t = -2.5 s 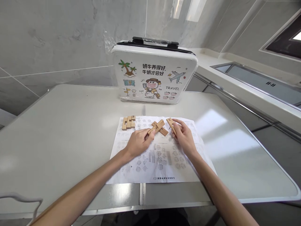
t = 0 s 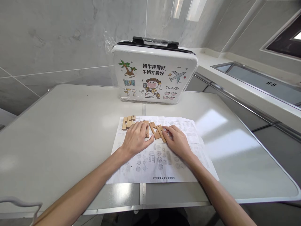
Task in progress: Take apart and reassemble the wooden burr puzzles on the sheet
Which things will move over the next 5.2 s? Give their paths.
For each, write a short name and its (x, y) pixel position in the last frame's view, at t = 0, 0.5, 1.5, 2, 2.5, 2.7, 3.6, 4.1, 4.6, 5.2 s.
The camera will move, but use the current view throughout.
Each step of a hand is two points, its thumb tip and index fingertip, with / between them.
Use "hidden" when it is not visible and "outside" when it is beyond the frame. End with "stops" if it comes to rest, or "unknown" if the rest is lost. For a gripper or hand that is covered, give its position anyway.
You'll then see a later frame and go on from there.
flat brown wooden piece with side notch: (146, 129) (143, 127) (138, 122) (135, 123) (133, 126) stops
flat brown C-shaped wooden piece: (154, 130) (151, 127) (143, 121) (141, 122) (139, 126) stops
flat brown wooden piece with closed slot: (161, 133) (153, 133) (149, 120) (146, 121) (145, 125) stops
left hand: (152, 134)/(149, 128) (159, 141)/(159, 128) (156, 136)/(158, 129) (153, 135)/(155, 130) (157, 142)/(162, 139) (157, 145)/(164, 141) (157, 145)/(164, 142) (157, 145)/(164, 142) (157, 145)/(164, 142) (154, 138)/(159, 137)
right hand: (164, 131)/(162, 128) (160, 136)/(156, 132) (160, 137)/(156, 132) (161, 137)/(156, 131) (162, 138)/(156, 132) (163, 139)/(156, 132) stops

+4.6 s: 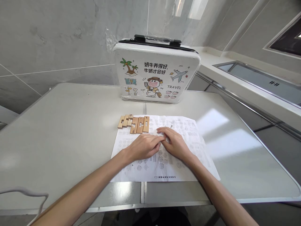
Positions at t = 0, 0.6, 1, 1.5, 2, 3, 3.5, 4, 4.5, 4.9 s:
pale notched wooden bar: (121, 122) (121, 122) hidden hidden hidden hidden hidden hidden (143, 129) (151, 139)
pale wooden bar with wide notch: (126, 121) (126, 121) hidden hidden hidden (126, 116) (125, 116) (125, 116) (146, 128) (154, 139)
pale notched wooden bar with dark mark: (130, 120) (130, 120) (130, 120) (131, 120) (130, 118) (129, 116) (128, 116) (128, 116) (149, 127) (158, 137)
left hand: (158, 144)/(165, 141) (155, 137)/(160, 136) (139, 119)/(141, 116) (134, 117)/(136, 115) (131, 117)/(134, 114) (130, 117)/(133, 113) (130, 119)/(131, 113) (130, 118)/(131, 113) (150, 127)/(152, 123) (162, 140)/(164, 135)
right hand: (164, 139)/(157, 134) (163, 137)/(157, 134) (163, 137)/(157, 134) (163, 137)/(157, 134) (163, 137)/(157, 134) (163, 137)/(158, 134) (163, 136)/(158, 134) (163, 136)/(157, 134) (160, 137)/(155, 132) (162, 142)/(151, 133)

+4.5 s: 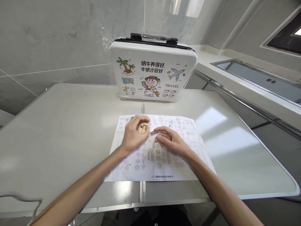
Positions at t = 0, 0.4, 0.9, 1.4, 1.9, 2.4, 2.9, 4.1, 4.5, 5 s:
pale notched wooden bar: (140, 129) (148, 138) (154, 133) (156, 138) (156, 135) (157, 135) (162, 140) (148, 146) (148, 144) (152, 151)
pale wooden bar with wide notch: (143, 128) (152, 138) (161, 130) (158, 127) (154, 124) (154, 125) (153, 123) (158, 126) (154, 124) (158, 132)
pale notched wooden bar with dark mark: (146, 126) (156, 136) (167, 133) (167, 135) (168, 134) (169, 132) (173, 128) (170, 123) (165, 123) (162, 128)
left hand: (148, 127)/(149, 122) (160, 140)/(162, 135) (163, 141)/(163, 125) (156, 132)/(157, 125) (152, 126)/(153, 124) (150, 123)/(152, 130) (150, 122)/(154, 125) (155, 126)/(153, 135) (154, 125)/(152, 132) (162, 134)/(157, 138)
right hand: (158, 136)/(153, 132) (159, 142)/(149, 133) (164, 130)/(158, 127) (162, 131)/(156, 131) (163, 130)/(157, 127) (165, 129)/(158, 129) (171, 123)/(164, 131) (168, 124)/(166, 120) (167, 125)/(166, 130) (166, 126)/(165, 129)

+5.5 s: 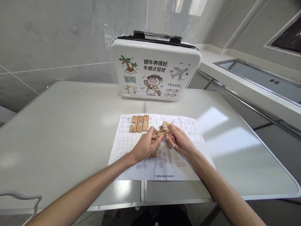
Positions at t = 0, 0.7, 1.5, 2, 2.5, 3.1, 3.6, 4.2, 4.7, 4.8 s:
pale notched wooden bar: (154, 151) (153, 150) (153, 149) (154, 146) (152, 137) (164, 125) (164, 127) (163, 130) stops
pale wooden bar with wide notch: (162, 131) (160, 128) (161, 126) (156, 122) (152, 119) (154, 119) (159, 123) stops
pale notched wooden bar with dark mark: (165, 128) (161, 125) (161, 123) (157, 119) (153, 115) (155, 117) (158, 122) (159, 125) stops
left hand: (165, 136)/(158, 139) (163, 132)/(157, 136) (161, 130)/(156, 134) (157, 128)/(153, 131) (150, 122)/(150, 127) (154, 123)/(153, 129) (163, 131)/(158, 133) (163, 134)/(161, 131) (164, 135)/(158, 137) (164, 135)/(157, 137)
right hand: (170, 123)/(166, 131) (167, 126)/(167, 131) (169, 124)/(168, 132) (154, 145)/(156, 147) (156, 143)/(155, 143) (162, 131)/(163, 128) (163, 129)/(164, 128) (167, 127)/(164, 125) stops

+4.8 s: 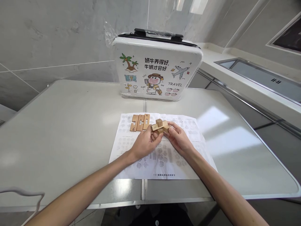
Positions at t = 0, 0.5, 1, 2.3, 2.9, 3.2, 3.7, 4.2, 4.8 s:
flat brown C-shaped wooden piece: (140, 123) (140, 123) (140, 123) (140, 123) (140, 123) (140, 123) (141, 124) (142, 124) (145, 127)
flat brown wooden piece with closed slot: (146, 121) (146, 121) (146, 121) (146, 121) (146, 121) (146, 121) (146, 121) (148, 121) (156, 122)
pale notched wooden bar: (163, 129) (163, 130) (163, 130) (165, 131) (165, 132) (164, 133) (176, 119) (190, 118) (192, 118)
pale wooden bar with wide notch: (159, 124) (160, 125) (160, 125) (162, 133) (163, 133) (163, 133) (175, 119) (189, 117) (192, 115)
pale notched wooden bar with dark mark: (160, 126) (160, 127) (161, 126) (161, 129) (161, 131) (160, 134) (176, 117) (192, 117) (195, 117)
left hand: (164, 134)/(158, 136) (164, 135)/(158, 137) (163, 133)/(159, 138) (170, 143)/(158, 121) (169, 143)/(163, 124) (170, 144)/(164, 124) (160, 133)/(156, 118) (152, 128)/(148, 115) (153, 129)/(153, 116)
right hand: (168, 128)/(164, 124) (169, 129)/(165, 124) (168, 127)/(158, 125) (169, 127)/(158, 130) unknown

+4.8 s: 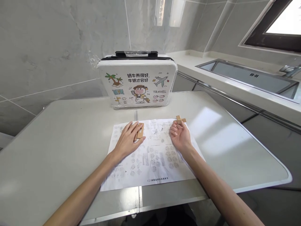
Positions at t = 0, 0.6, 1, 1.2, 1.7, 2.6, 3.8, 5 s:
flat brown C-shaped wooden piece: (136, 136) (141, 140) (141, 136) (140, 135) (140, 134) (145, 129) (149, 137) (148, 136)
flat brown wooden piece with closed slot: (141, 131) (149, 134) (150, 132) (150, 133) (152, 134) (159, 124) (153, 132) (152, 132)
left hand: (144, 137)/(143, 125) (149, 143)/(150, 128) (143, 146)/(144, 125) (141, 144)/(140, 128) (137, 132)/(132, 130) (144, 129)/(143, 136) (147, 136)/(145, 143) (147, 135)/(147, 139)
right hand: (180, 118)/(178, 124) (154, 136)/(152, 131) (148, 146)/(146, 130) (147, 144)/(147, 129) (148, 141)/(151, 130) (164, 126)/(157, 122) (159, 140)/(153, 125) (159, 142)/(153, 125)

